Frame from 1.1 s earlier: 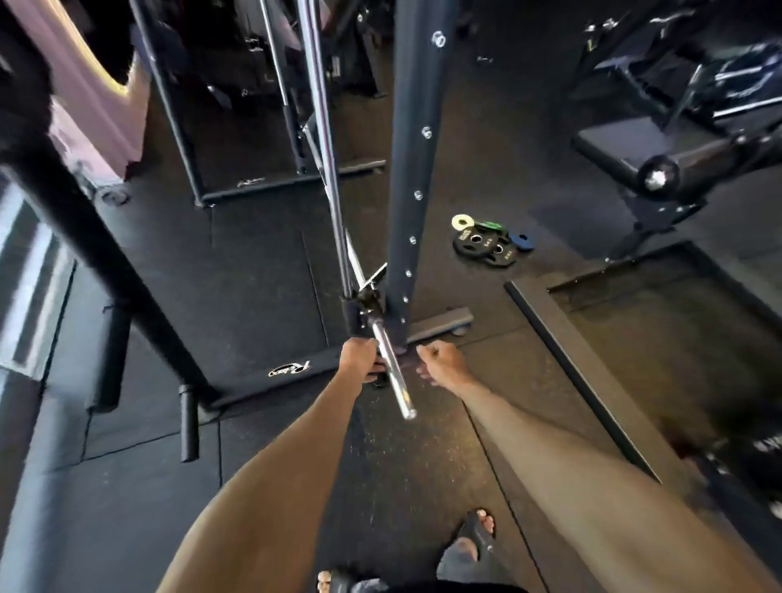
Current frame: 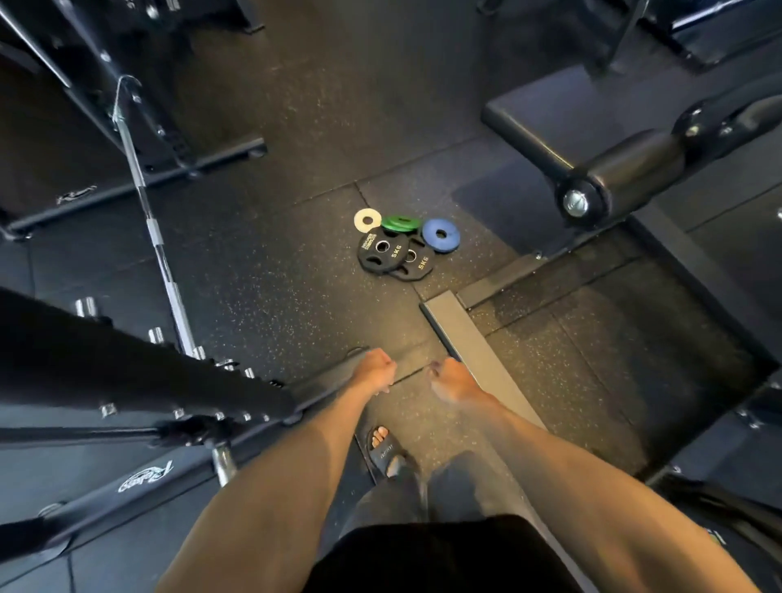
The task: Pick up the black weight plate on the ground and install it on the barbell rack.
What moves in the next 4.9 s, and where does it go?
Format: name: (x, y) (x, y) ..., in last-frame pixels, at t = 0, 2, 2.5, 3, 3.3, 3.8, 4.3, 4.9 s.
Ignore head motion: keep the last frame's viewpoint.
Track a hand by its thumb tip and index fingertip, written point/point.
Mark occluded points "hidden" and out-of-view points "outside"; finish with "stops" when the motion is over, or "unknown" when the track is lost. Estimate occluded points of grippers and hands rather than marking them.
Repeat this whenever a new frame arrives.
black 5 kg weight plate: (382, 249) (376, 248) (363, 255) (361, 271) (361, 293) (316, 503) hidden hidden
left hand: (390, 359)/(394, 365) (367, 257)/(363, 265) (348, 253)/(335, 267) (338, 301)/(327, 296) (336, 347)/(323, 329) outside unknown
right hand: (430, 367)/(430, 373) (388, 236)/(393, 243) (383, 237)/(386, 246) (381, 227)/(401, 241) (395, 230)/(404, 247) (382, 424)/(408, 421) unknown

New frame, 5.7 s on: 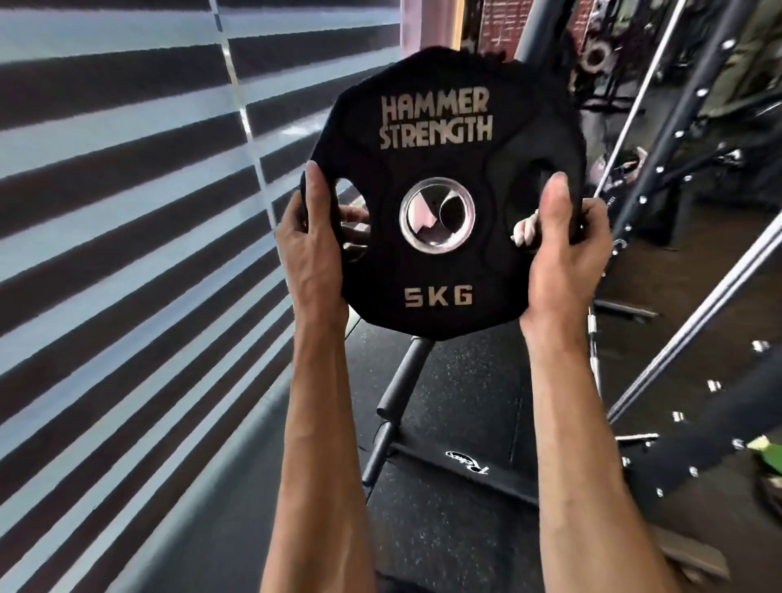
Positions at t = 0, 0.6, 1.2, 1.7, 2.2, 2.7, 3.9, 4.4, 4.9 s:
black 5 kg weight plate: (440, 202) (473, 198) (490, 183) (506, 167) (493, 171) (493, 171) hidden hidden hidden
left hand: (314, 172)/(345, 184) (359, 159)/(386, 177) (396, 147)/(410, 160) (430, 116)/(429, 103) (405, 180)/(407, 184) (620, 446)/(625, 459) outside outside unknown
right hand: (558, 175)/(554, 219) (565, 190)/(559, 221) (555, 187)/(566, 196) (550, 197)/(576, 200) (524, 254)/(520, 268) (681, 502)/(669, 518) outside outside outside

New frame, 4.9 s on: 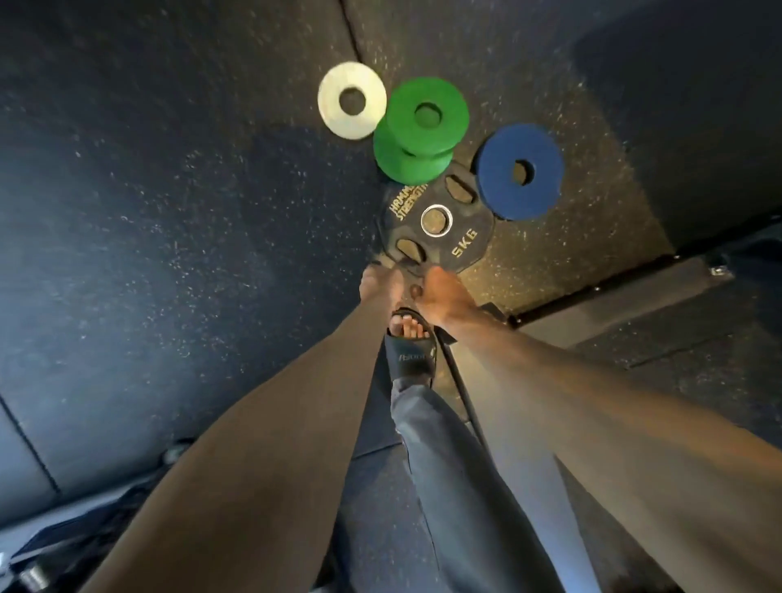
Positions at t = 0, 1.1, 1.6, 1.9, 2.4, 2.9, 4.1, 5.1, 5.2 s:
black 5 kg weight plate: (436, 220) (435, 220) (421, 206) (376, 359) hidden hidden hidden hidden hidden
right hand: (413, 292)/(413, 282) (406, 264)/(406, 249) (428, 230)/(447, 221) (374, 352)/(411, 337) unknown

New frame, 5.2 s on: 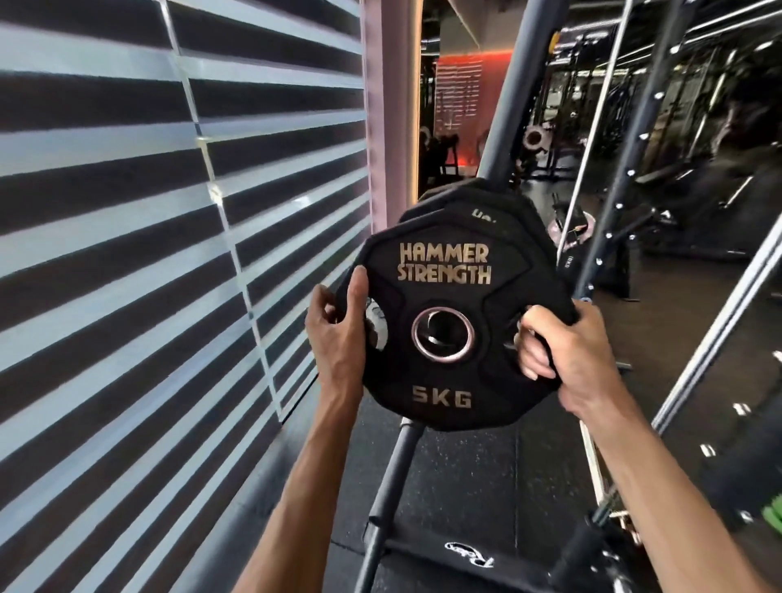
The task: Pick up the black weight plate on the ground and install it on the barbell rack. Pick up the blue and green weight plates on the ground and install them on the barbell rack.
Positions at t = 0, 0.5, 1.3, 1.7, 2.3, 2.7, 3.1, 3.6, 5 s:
black 5 kg weight plate: (447, 328) (462, 301) (452, 283) (436, 281) stops
left hand: (363, 272)/(355, 305) (400, 240)/(379, 266) (370, 321)/(381, 333) (570, 486)/(571, 491) outside outside outside outside outside
right hand: (522, 318)/(541, 350) (520, 317)/(528, 338) (532, 336)/(533, 335) (714, 524)/(698, 522) outside outside outside outside outside

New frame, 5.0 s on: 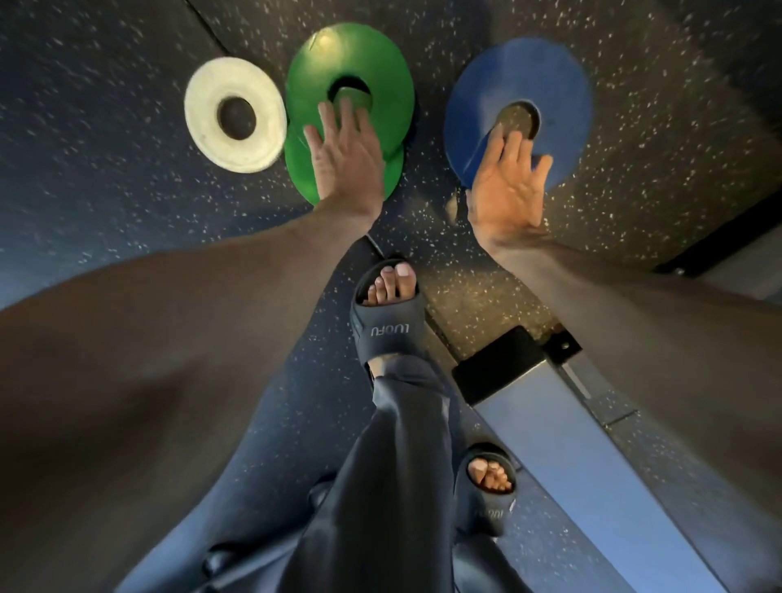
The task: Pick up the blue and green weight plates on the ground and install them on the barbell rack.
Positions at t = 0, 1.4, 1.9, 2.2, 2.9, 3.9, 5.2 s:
blue weight plate: (518, 115) hidden hidden hidden outside outside outside
green weight plate: (351, 88) hidden hidden hidden outside outside outside

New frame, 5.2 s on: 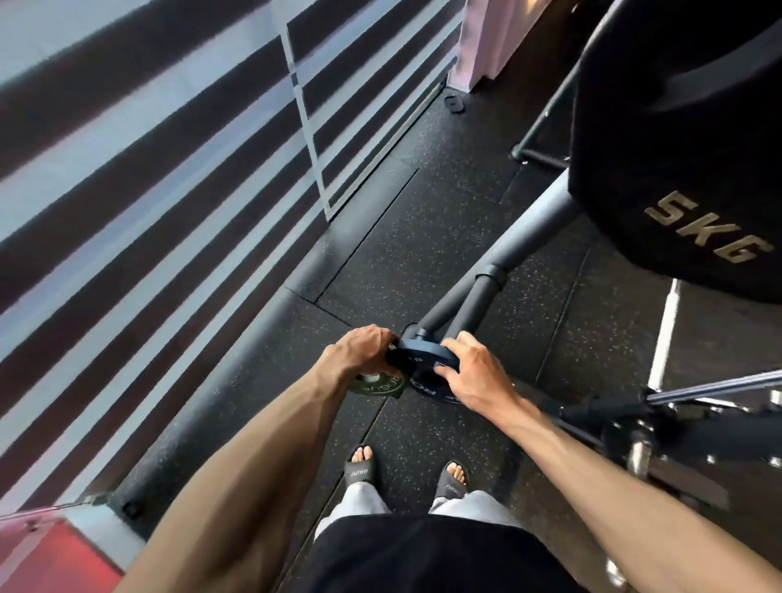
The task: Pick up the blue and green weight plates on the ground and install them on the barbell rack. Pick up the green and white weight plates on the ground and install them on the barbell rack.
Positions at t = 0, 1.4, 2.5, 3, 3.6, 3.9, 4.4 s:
blue weight plate: (428, 367) (492, 283) (492, 283) (492, 283) (492, 283) hidden hidden
green weight plate: (376, 380) (436, 380) (483, 313) (457, 289) (457, 289) hidden hidden
left hand: (399, 375)/(394, 351) (450, 343)/(438, 354) (474, 292)/(472, 267) (581, 477)/(574, 459) outside outside outside
right hand: (438, 366)/(442, 355) (461, 378)/(474, 369) (494, 320)/(514, 315) (585, 511)/(588, 515) outside outside outside

